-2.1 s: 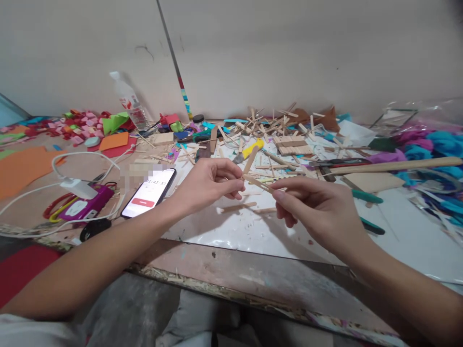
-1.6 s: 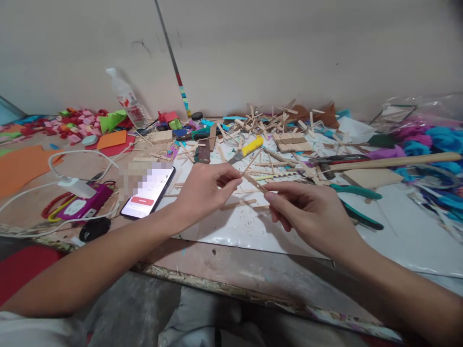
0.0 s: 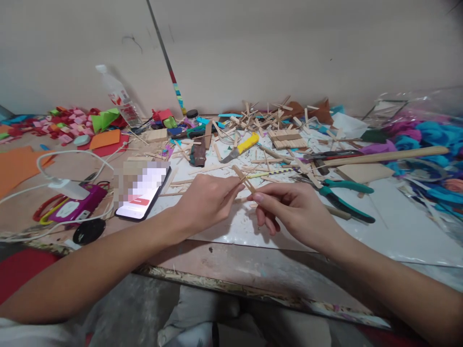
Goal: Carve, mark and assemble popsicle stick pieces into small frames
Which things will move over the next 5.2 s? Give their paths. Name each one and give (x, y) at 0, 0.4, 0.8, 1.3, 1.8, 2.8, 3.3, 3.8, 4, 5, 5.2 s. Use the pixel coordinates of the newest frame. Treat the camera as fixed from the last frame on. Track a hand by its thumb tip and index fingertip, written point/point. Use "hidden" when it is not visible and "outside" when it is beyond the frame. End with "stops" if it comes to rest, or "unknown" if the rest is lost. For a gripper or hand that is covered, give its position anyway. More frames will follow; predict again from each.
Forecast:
notched popsicle stick: (246, 181) (245, 179) (245, 179) (248, 176) (256, 194) (253, 186) (252, 184) (251, 187) (252, 189) stops
flat popsicle stick: (239, 174) (239, 173) (242, 172) (268, 172) (271, 182) (270, 181) (271, 181) (271, 183) stops
left hand: (239, 188)/(235, 195) (243, 195)/(242, 202) (241, 191)/(239, 199) (252, 189)/(254, 197) (256, 197)/(253, 203) (255, 189)/(249, 202) (254, 188)/(248, 202) (254, 191)/(249, 206) stops
right hand: (248, 194)/(255, 214) (247, 195)/(253, 215) (247, 197)/(248, 216) (253, 191)/(252, 202) (257, 194)/(252, 195) (252, 195)/(248, 194) (254, 195)/(251, 198) (253, 198)/(247, 198) (254, 199)/(248, 202) (255, 199)/(247, 201) (258, 197)/(250, 198)

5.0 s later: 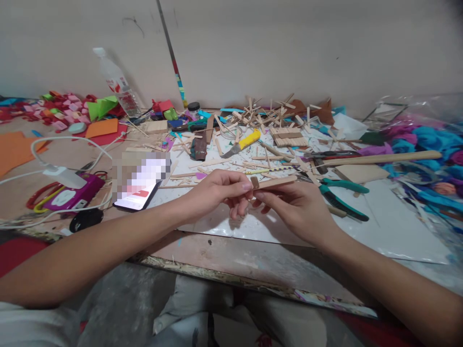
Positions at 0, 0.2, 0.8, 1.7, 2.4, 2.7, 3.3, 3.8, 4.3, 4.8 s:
notched popsicle stick: (255, 183) (253, 186) (259, 184) (262, 179) (274, 154) (268, 159) (253, 175) (251, 174) (250, 174) (256, 174)
flat popsicle stick: (276, 181) (274, 181) (279, 180) (278, 174) (264, 168) (261, 168) (262, 168) (262, 167) (261, 168) (257, 178)
left hand: (257, 188)/(249, 202) (257, 187)/(248, 200) (228, 196)/(230, 199) (261, 182)/(256, 200) (249, 178)/(246, 191) (250, 177)/(242, 195) (258, 179)/(253, 195) (260, 181)/(256, 190) (262, 184)/(257, 196) (251, 167)/(249, 181)
right hand: (257, 194)/(248, 196) (260, 192)/(251, 193) (268, 186)/(261, 183) (260, 190)/(254, 195) (277, 171)/(274, 175) (275, 178)/(266, 178) (264, 190)/(256, 194) (263, 190)/(259, 191) (263, 188)/(259, 190) (266, 187)/(261, 182)

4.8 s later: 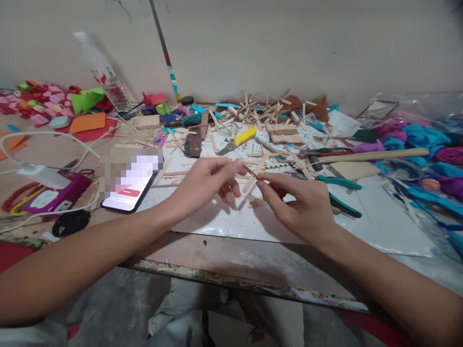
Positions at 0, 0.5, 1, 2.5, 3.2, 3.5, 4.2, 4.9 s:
notched popsicle stick: (252, 173) (255, 166) (264, 159) (269, 151) (259, 164) (255, 170) (248, 173) (248, 174)
flat popsicle stick: (253, 176) (262, 170) (270, 165) (274, 161) (265, 168) (258, 181) (251, 188) (257, 186)
short popsicle stick piece: hidden hidden (242, 162) (241, 176) (244, 153) (258, 163) (263, 173) (268, 172)
left hand: (248, 165)/(246, 179) (226, 185)/(227, 186) (230, 172)/(232, 176) (226, 173)/(232, 175) (230, 165)/(232, 166) (247, 179)/(248, 179) (251, 182)/(255, 184) (252, 189)/(258, 191)
right hand: (263, 185)/(258, 181) (269, 179)/(264, 178) (276, 172)/(271, 173) (280, 167)/(277, 170) (271, 176)/(266, 177) (266, 182)/(261, 183) (266, 187)/(259, 185) (263, 186)/(256, 187)

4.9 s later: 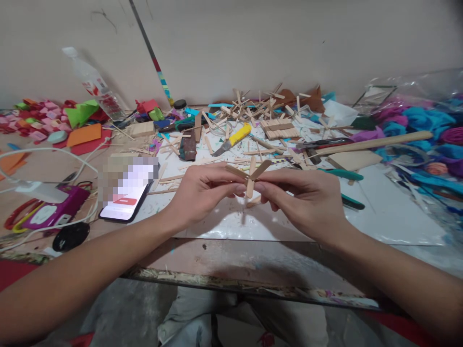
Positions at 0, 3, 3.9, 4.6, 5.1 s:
notched popsicle stick: (240, 173) hidden hidden (236, 162) (239, 178)
flat popsicle stick: (250, 185) hidden hidden (248, 145) (240, 169)
short popsicle stick piece: (260, 170) hidden hidden (231, 165) (235, 175)
right hand: (256, 185)/(249, 187) (320, 113)/(315, 121) (310, 145)/(302, 151) (250, 163)/(251, 162) (241, 175)/(239, 193)

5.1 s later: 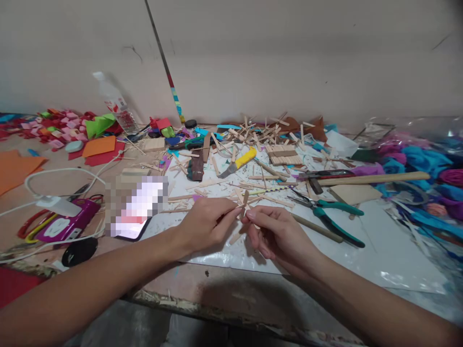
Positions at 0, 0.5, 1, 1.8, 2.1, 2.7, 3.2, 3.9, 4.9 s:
notched popsicle stick: (245, 210) (247, 218) (261, 211) (250, 211) (251, 212) (244, 202) (262, 218) (269, 224) (265, 223)
flat popsicle stick: (245, 201) (244, 204) (250, 204) (240, 203) (242, 205) (254, 225) (257, 229) (255, 229) (255, 222)
short popsicle stick piece: (241, 207) (240, 210) (251, 222) (234, 202) (236, 206) (245, 211) (246, 208) (242, 217) (248, 223)
left hand: (239, 211)/(236, 223) (237, 213)/(235, 227) (235, 217)/(245, 210) (238, 206)/(238, 219) (241, 207)/(241, 220) (243, 216)/(246, 228) (245, 222)/(249, 235) (244, 229)/(250, 238) (239, 226)/(245, 220)
right hand: (246, 211)/(243, 225) (244, 220)/(240, 234) (247, 220)/(249, 210) (255, 208)/(250, 227) (243, 221)/(239, 234) (249, 225)/(244, 229) (260, 224)/(260, 239) (250, 233)/(257, 247) (249, 227)/(243, 214)

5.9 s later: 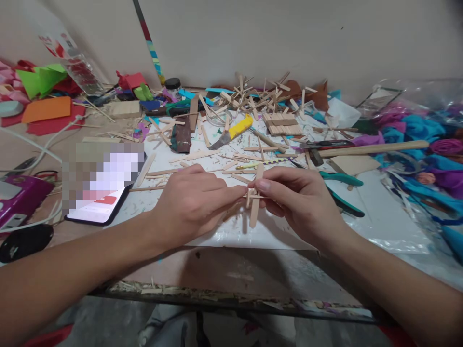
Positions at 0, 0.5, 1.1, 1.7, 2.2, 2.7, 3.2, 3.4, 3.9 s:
notched popsicle stick: (259, 197) (259, 188) (251, 184) (248, 185) (250, 189) (248, 184) (236, 161) (231, 166) (228, 167)
flat popsicle stick: (257, 195) (252, 192) (242, 190) (247, 183) (245, 186) (246, 185) (230, 165) stops
short popsicle stick piece: (250, 196) (239, 181) (239, 186) (234, 179) (234, 184) (233, 178) hidden hidden hidden
left hand: (239, 200)/(246, 193) (241, 191)/(238, 206) (239, 186)/(236, 205) (244, 186)/(247, 184) (245, 188)/(238, 181) (243, 187)/(239, 180) (226, 167)/(223, 164) stops
right hand: (254, 182)/(253, 190) (260, 168)/(260, 207) (258, 175)/(256, 199) (257, 189)/(247, 197) (254, 196)/(238, 190) (254, 192)/(243, 192) (273, 162)/(271, 178) (259, 179)/(255, 181) (249, 194)/(240, 198)

